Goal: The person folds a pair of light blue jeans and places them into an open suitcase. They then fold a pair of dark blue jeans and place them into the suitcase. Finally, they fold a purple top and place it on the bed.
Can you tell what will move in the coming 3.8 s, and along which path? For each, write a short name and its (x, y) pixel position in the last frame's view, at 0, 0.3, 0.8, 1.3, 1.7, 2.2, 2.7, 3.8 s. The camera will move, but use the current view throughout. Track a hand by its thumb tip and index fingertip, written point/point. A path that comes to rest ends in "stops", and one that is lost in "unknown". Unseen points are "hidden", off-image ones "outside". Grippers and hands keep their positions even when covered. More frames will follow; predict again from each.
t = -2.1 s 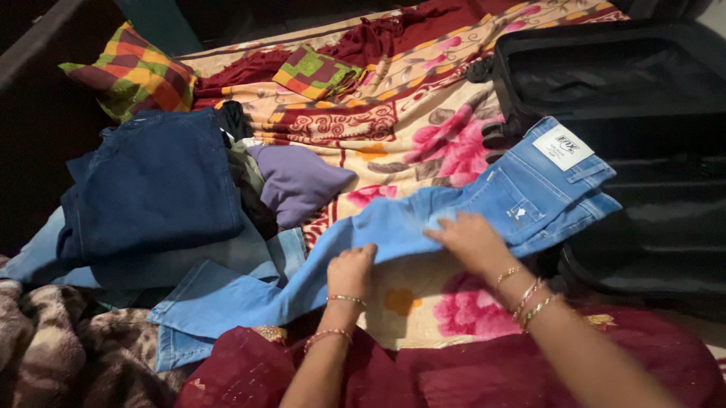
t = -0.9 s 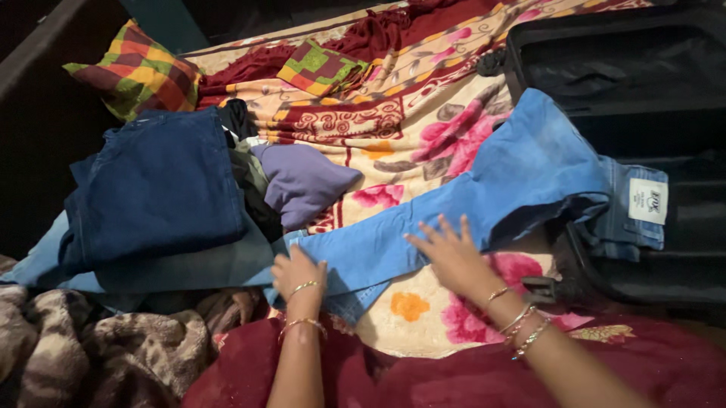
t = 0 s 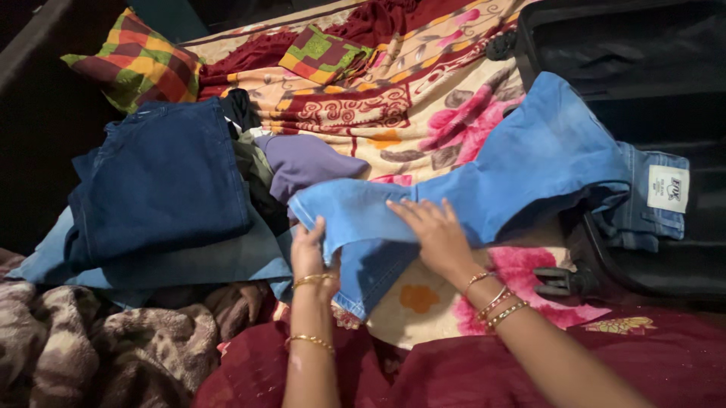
light blue jeans with a white label: (497, 187) (499, 190) (497, 185) (471, 187) (468, 189) (461, 186) (474, 202) (482, 201)
left hand: (321, 223)/(320, 219) (351, 285)/(337, 278) (300, 221)/(290, 220) (250, 226)/(237, 220) (301, 235)/(303, 218) (255, 252)/(218, 231) (254, 249)/(221, 230) (373, 239)/(356, 218)
right hand: (427, 237)/(391, 206) (446, 260)/(409, 243) (450, 245)/(437, 228) (417, 258)/(422, 267) (344, 241)/(339, 203) (405, 250)/(401, 208) (496, 225)/(475, 211) (414, 241)/(410, 211)

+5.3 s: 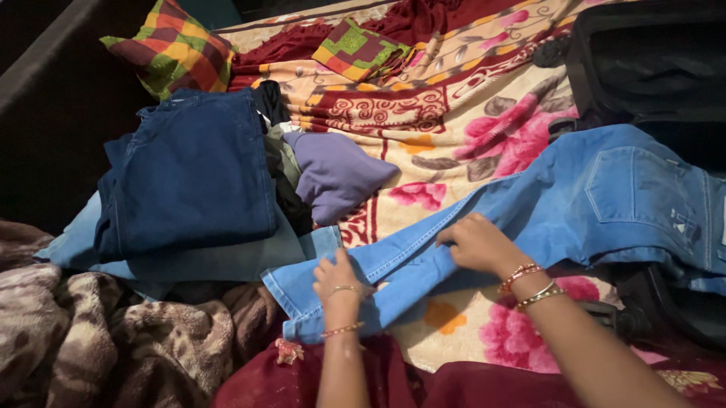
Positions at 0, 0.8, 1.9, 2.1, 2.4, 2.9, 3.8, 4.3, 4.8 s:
light blue jeans with a white label: (516, 215) (512, 213) (512, 205) (521, 205) (515, 214) (493, 216) (560, 190) (549, 186) (551, 188)
left hand: (370, 286)/(343, 261) (319, 249)/(319, 230) (326, 227)/(315, 219) (329, 222)/(309, 210) (343, 233)/(309, 229) (309, 213)/(291, 212) (358, 225)/(343, 225) (356, 230)/(333, 213) (333, 231)/(333, 222)
right hand: (455, 248)/(441, 245) (434, 230)/(427, 190) (461, 200)/(450, 179) (457, 190)/(450, 168) (415, 233)/(409, 200) (485, 224)/(496, 177) (664, 198)/(663, 185) (406, 262)/(395, 221) (451, 254)/(430, 238)

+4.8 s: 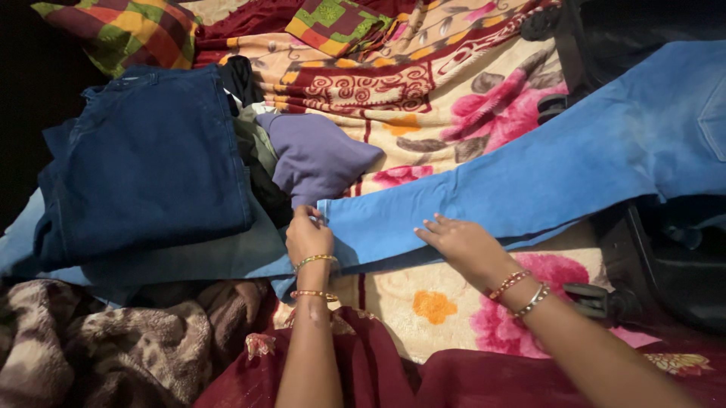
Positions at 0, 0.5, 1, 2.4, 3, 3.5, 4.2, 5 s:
light blue jeans with a white label: (550, 172) (550, 179) (543, 183) (559, 183) (548, 194) (548, 194) (540, 192) (546, 188)
left hand: (316, 223)/(314, 214) (329, 235)/(333, 223) (414, 230)/(408, 203) (403, 222)/(395, 191) (410, 267)/(395, 237) (395, 284)/(349, 275) (368, 244)/(356, 245) (401, 207)/(377, 195)
right hand: (444, 244)/(421, 228) (451, 264)/(424, 242) (416, 234)/(412, 204) (444, 218)/(445, 184) (446, 269)/(444, 237) (458, 277)/(447, 244) (444, 282)/(454, 239) (455, 262)/(463, 220)

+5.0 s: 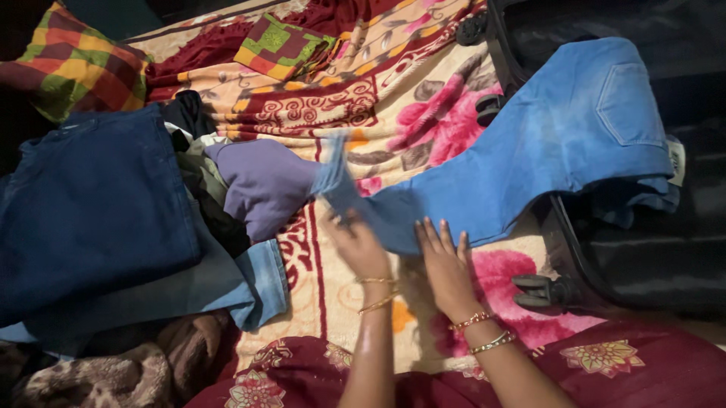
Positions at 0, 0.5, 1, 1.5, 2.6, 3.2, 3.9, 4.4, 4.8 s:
light blue jeans with a white label: (490, 181) (478, 206) (507, 180) (513, 183) (494, 188) (469, 195) (479, 207) (485, 203) (479, 201)
left hand: (353, 215)/(331, 206) (320, 252)/(299, 238) (495, 221)/(477, 197) (439, 248)/(438, 219) (362, 245)/(352, 239) (341, 250)/(309, 231) (412, 257)/(421, 243) (439, 268)/(437, 242) (382, 243)/(362, 218)
right hand: (416, 261)/(418, 221) (388, 286)/(365, 269) (400, 302)/(401, 288) (430, 259)/(438, 261) (407, 241)/(416, 205) (438, 296)/(402, 232) (499, 257)/(477, 246) (447, 244)/(446, 207) (434, 221)/(434, 183)

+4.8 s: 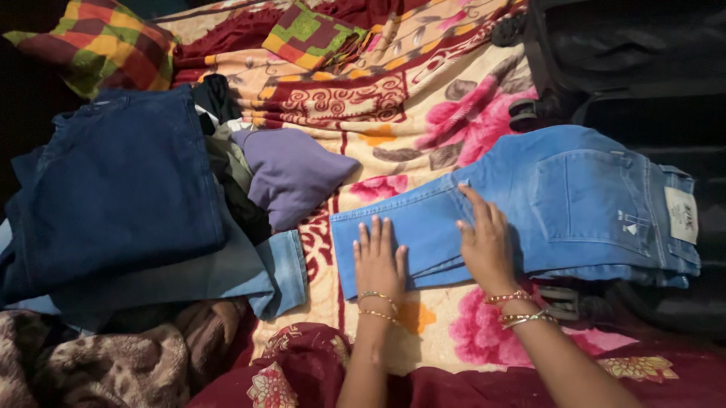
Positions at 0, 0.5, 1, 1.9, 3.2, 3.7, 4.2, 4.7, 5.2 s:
light blue jeans with a white label: (505, 210) (505, 212) (509, 220) (500, 217) (465, 242) (464, 252) (413, 248) (439, 253) (464, 250)
left hand: (402, 245)/(384, 218) (423, 247)/(417, 218) (358, 253)/(337, 230) (364, 264)/(336, 260) (270, 280)/(277, 277) (300, 262)/(299, 263) (268, 235)/(260, 234) (383, 230)/(362, 203) (530, 279)/(523, 255)
right hand: (458, 227)/(462, 188) (403, 240)/(402, 207) (445, 247)/(456, 213) (481, 267)/(489, 254) (474, 270)/(472, 264) (564, 259)/(564, 252) (508, 256)/(502, 242) (513, 266)/(493, 268) (546, 274)/(502, 259)

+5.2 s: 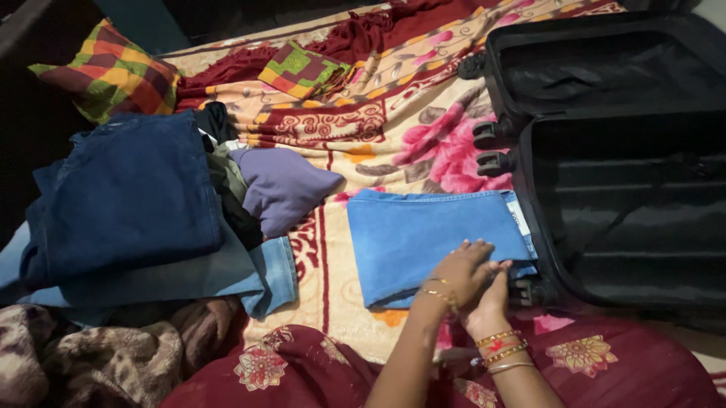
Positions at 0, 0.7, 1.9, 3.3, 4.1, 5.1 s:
light blue jeans with a white label: (437, 244) (440, 246) (417, 262) (415, 262) (410, 260) (413, 269)
left hand: (490, 263)/(485, 244) (372, 253)/(360, 234) (399, 235)/(393, 211) (340, 247)/(317, 242) (334, 241)/(318, 239) (343, 264)/(321, 255)
right hand: (509, 264)/(473, 255) (475, 251)/(481, 247) (397, 247)/(395, 222) (343, 228)/(334, 214) (337, 199)/(347, 202) (426, 273)/(431, 238)

